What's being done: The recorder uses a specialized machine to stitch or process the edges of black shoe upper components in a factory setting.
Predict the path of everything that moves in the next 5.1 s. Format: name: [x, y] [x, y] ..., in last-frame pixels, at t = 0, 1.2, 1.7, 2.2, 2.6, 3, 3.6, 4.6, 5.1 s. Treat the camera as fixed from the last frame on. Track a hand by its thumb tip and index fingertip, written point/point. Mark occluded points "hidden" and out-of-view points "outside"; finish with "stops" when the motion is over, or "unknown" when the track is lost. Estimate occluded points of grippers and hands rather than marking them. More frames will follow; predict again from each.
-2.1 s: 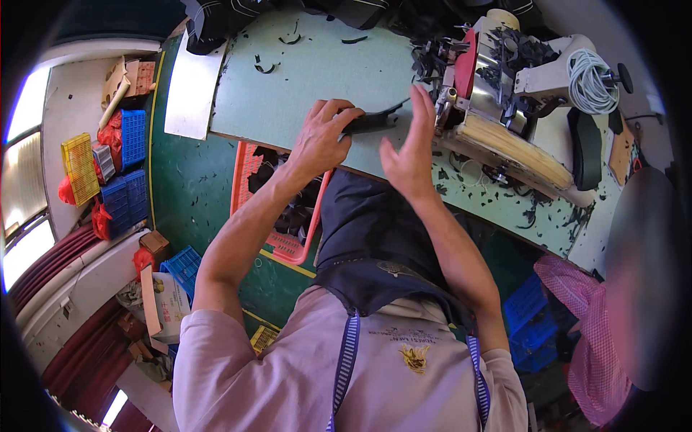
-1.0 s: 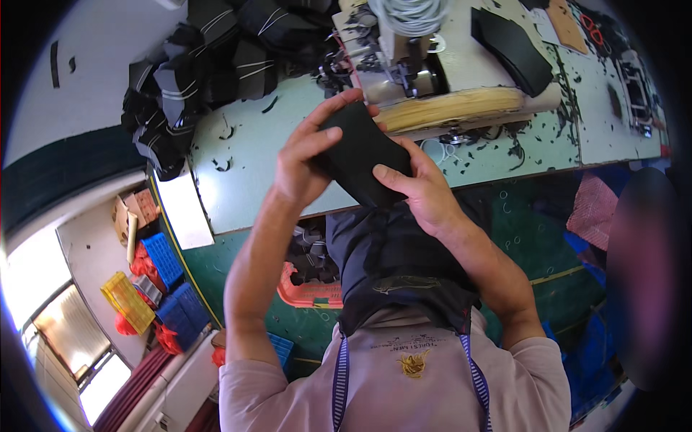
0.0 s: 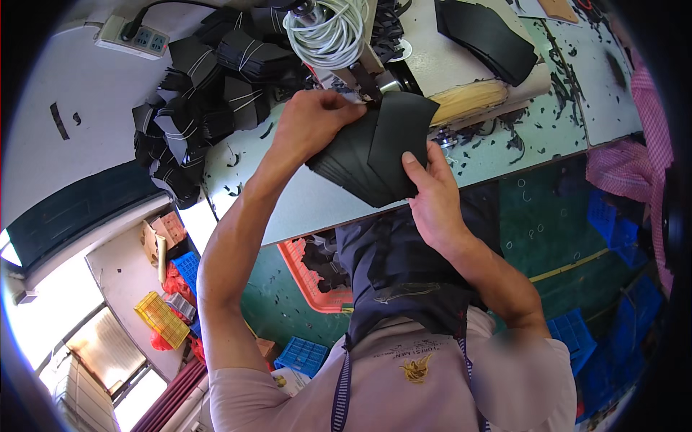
stack of black shoe upper pieces: [378, 149] [393, 142] [396, 142] [406, 141] [414, 142] [378, 172] [355, 193] [385, 147] [390, 142]
left hand: [358, 116]/[351, 111] [360, 117]/[354, 105] [360, 115]/[354, 112] [360, 119]/[355, 108] [367, 113]/[358, 108] [370, 197]/[356, 156] [317, 183]/[311, 163] [358, 124]/[356, 122] [365, 123]/[358, 117]
right hand: [410, 152]/[405, 139] [424, 153]/[422, 130] [425, 157]/[428, 132] [430, 161]/[430, 135] [433, 166]/[432, 133] [399, 201]/[419, 154] [373, 209]/[378, 175] [426, 150]/[428, 132] [435, 148]/[442, 130]

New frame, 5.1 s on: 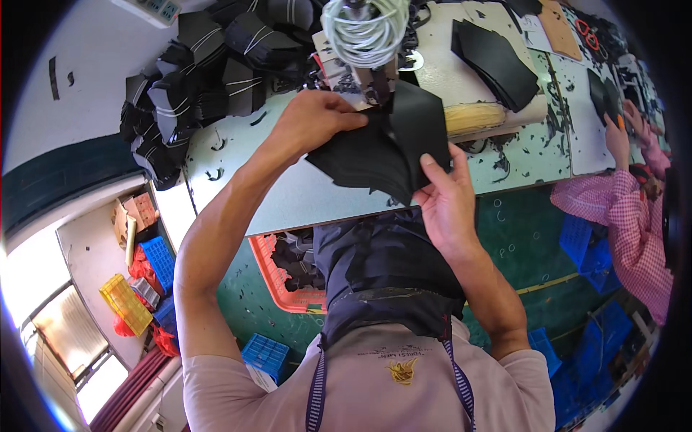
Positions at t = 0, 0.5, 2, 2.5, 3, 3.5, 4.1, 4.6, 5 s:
stack of black shoe upper pieces: [384, 146] [395, 144] [403, 132] [418, 128] [411, 168] [381, 297] [333, 154] [351, 149] [356, 147]
left hand: [361, 124]/[354, 118] [363, 121]/[359, 114] [359, 124]/[353, 120] [357, 131]/[349, 131] [392, 199]/[373, 154] [356, 300]/[363, 268] [345, 126]/[339, 127] [352, 127]/[348, 123] [355, 127]/[357, 116]
right hand: [428, 157]/[435, 141] [437, 153]/[443, 137] [440, 150]/[453, 137] [450, 150]/[458, 132] [404, 210]/[417, 165] [382, 302]/[369, 264] [438, 116]/[437, 102] [444, 115]/[436, 97] [438, 106]/[428, 93]

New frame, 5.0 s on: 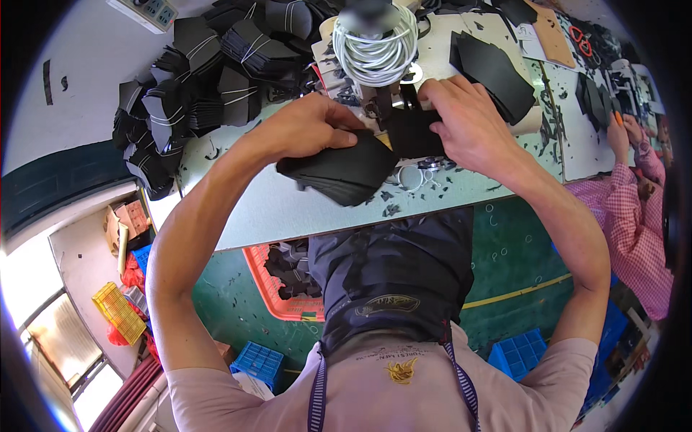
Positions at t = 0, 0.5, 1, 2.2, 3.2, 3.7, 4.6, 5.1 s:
stack of black shoe upper pieces: [355, 162] [355, 162] [354, 159] [379, 146] [385, 147] [391, 183] [441, 190] [506, 96]
left hand: [354, 142]/[355, 130] [356, 144]/[355, 133] [352, 143]/[350, 130] [361, 127]/[353, 121] [357, 134]/[352, 123] [367, 159]/[375, 150] [405, 161]/[428, 171] [483, 93]/[480, 90]
right hand: [436, 121]/[427, 108] [442, 124]/[429, 108] [447, 126]/[432, 109] [442, 132]/[420, 112] [451, 136]/[426, 114] [433, 183]/[406, 158] [482, 193]/[449, 185] [507, 76]/[500, 45]

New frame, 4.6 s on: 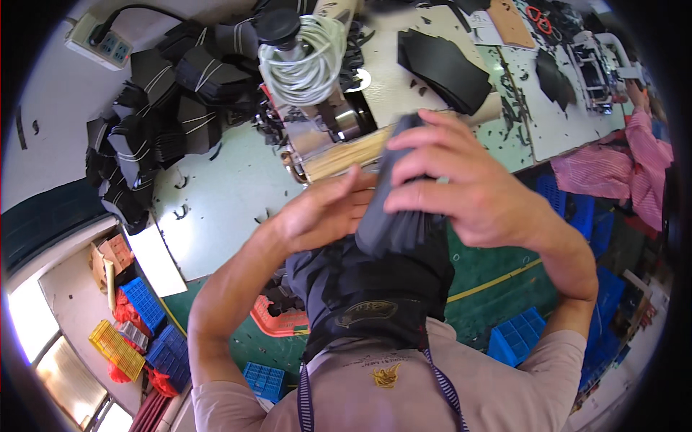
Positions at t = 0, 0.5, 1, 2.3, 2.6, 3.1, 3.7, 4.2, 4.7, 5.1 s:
stack of black shoe upper pieces: [398, 194] [462, 88] [451, 97] [332, 292] [344, 248] [331, 300] [263, 302] hidden hidden hidden
stack of black shoe upper pieces: [443, 70] [443, 70] [446, 70] [331, 273] [337, 242] [340, 300] [266, 302] hidden hidden hidden
bundle of black shoe upper pieces: [132, 149] [132, 149] [132, 149] [132, 149] [132, 149] [132, 149] [132, 149] [135, 137] [209, 226] [278, 218]
white rubber band: hidden hidden hidden hidden hidden [129, 164] [129, 164] [130, 156] [192, 246] [269, 243]
left hand: [359, 169]/[387, 175] [434, 89]/[433, 86] [440, 88]/[434, 77] [319, 320]/[330, 261] [331, 274]/[308, 225] [332, 319]/[341, 278] [265, 304]/[253, 284] [145, 154]/[123, 144] [228, 228]/[203, 217] [300, 242]/[271, 231]
right hand: [442, 191]/[404, 189] [459, 67]/[451, 37] [452, 69]/[452, 55] [369, 244]/[349, 232] [391, 375]/[321, 294] [336, 265]/[338, 264] [320, 304]/[304, 276] [346, 268]/[341, 247] [286, 253]/[281, 241] [300, 222]/[303, 217]

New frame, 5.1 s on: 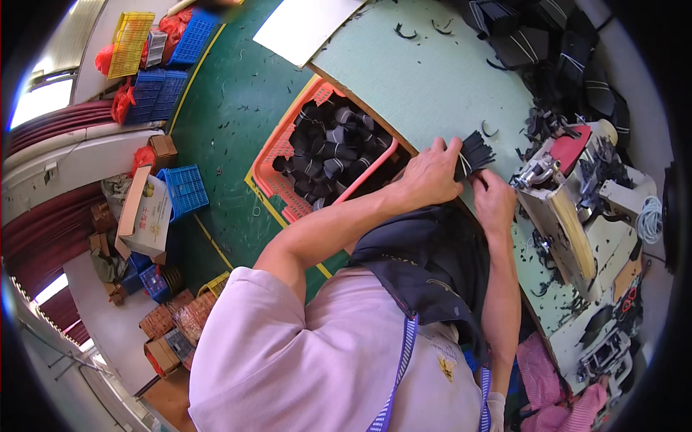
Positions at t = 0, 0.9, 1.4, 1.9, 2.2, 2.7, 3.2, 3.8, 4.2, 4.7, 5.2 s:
bundle of black shoe upper pieces: [471, 156] [479, 196] [472, 258] [456, 232] [471, 169] [469, 131] [448, 121] [433, 112] [395, 95] [426, 109] [421, 101]
white rubber band: [465, 162] [473, 208] [481, 240] [478, 235] [515, 262] hidden hidden hidden hidden hidden hidden
single black shoe upper piece: hidden hidden hidden hidden hidden hidden [483, 147] [509, 142] stops
single black shoe upper piece: hidden hidden hidden hidden hidden hidden hidden [439, 126] [445, 88] [452, 81] [452, 81]
single black shoe upper piece: hidden hidden hidden hidden hidden hidden hidden hidden hidden [455, 134] [506, 140]
left hand: [456, 186]/[452, 150] [463, 224]/[466, 180] [427, 259]/[482, 252] [423, 223]/[446, 203] [449, 176]/[444, 147] [450, 154]/[437, 114] [435, 126]/[432, 119] [430, 127]/[425, 109] [398, 116]/[390, 96] [421, 122]/[420, 108] [414, 108]/[421, 102]
right hand: [474, 178]/[478, 179] [489, 224]/[490, 232] [509, 281]/[509, 297] [476, 272]/[475, 274] [525, 271]/[526, 265] [467, 153]/[469, 151] [480, 142]/[477, 140] [440, 117]/[444, 125] [421, 99]/[449, 102] [464, 125]/[461, 127] [439, 122]/[450, 123]

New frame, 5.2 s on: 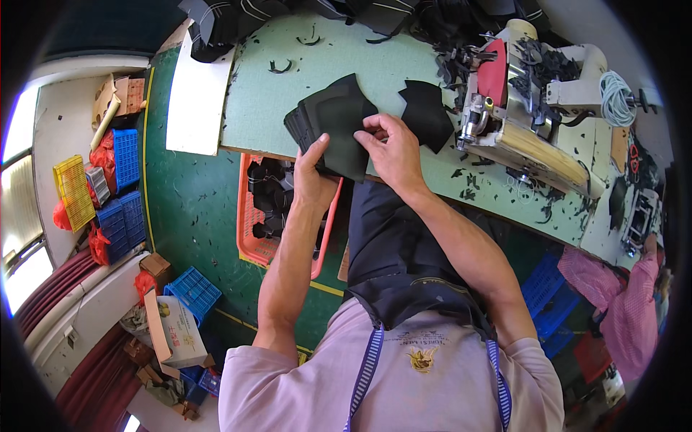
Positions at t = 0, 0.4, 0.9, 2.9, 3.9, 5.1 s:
bundle of black shoe upper pieces: [322, 132] [303, 137] [348, 134] [332, 134] stops
single black shoe upper piece: [348, 135] [356, 104] [357, 88] hidden hidden hidden
left hand: [324, 137]/[329, 124] [316, 148]/[305, 133] [353, 146]/[348, 136] [349, 149]/[336, 138] stops
right hand: [354, 134]/[366, 126] [343, 120]/[362, 107] [373, 128]/[370, 131] [339, 134]/[349, 127] [332, 137]/[349, 123] [333, 132]/[349, 122]

